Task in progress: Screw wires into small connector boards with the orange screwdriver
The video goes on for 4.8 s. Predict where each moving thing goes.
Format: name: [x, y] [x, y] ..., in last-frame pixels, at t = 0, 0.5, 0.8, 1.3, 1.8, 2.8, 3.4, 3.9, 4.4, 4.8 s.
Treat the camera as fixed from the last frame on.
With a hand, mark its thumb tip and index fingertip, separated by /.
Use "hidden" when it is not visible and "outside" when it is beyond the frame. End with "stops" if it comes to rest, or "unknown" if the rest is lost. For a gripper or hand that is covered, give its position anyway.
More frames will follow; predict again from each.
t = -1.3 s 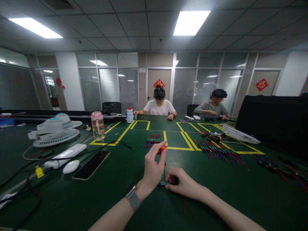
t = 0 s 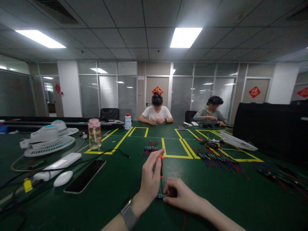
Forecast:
left hand: [160, 159]/[165, 151] [160, 157]/[166, 150] [163, 158]/[166, 156] [162, 158]/[168, 152] [161, 158]/[167, 153] [163, 159]/[168, 154] [160, 159]/[167, 152] [160, 159]/[165, 149] [159, 158]/[167, 152] [166, 161]/[167, 160]

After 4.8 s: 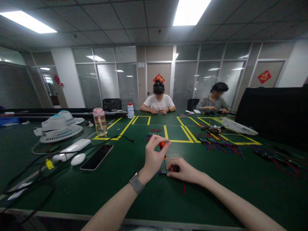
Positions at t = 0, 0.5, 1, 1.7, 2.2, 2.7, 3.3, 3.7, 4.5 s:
left hand: [169, 143]/[169, 142] [167, 142]/[169, 136] [166, 141]/[168, 134] [165, 142]/[169, 135] [164, 141]/[169, 134] [166, 142]/[171, 135] [166, 142]/[170, 136] stops

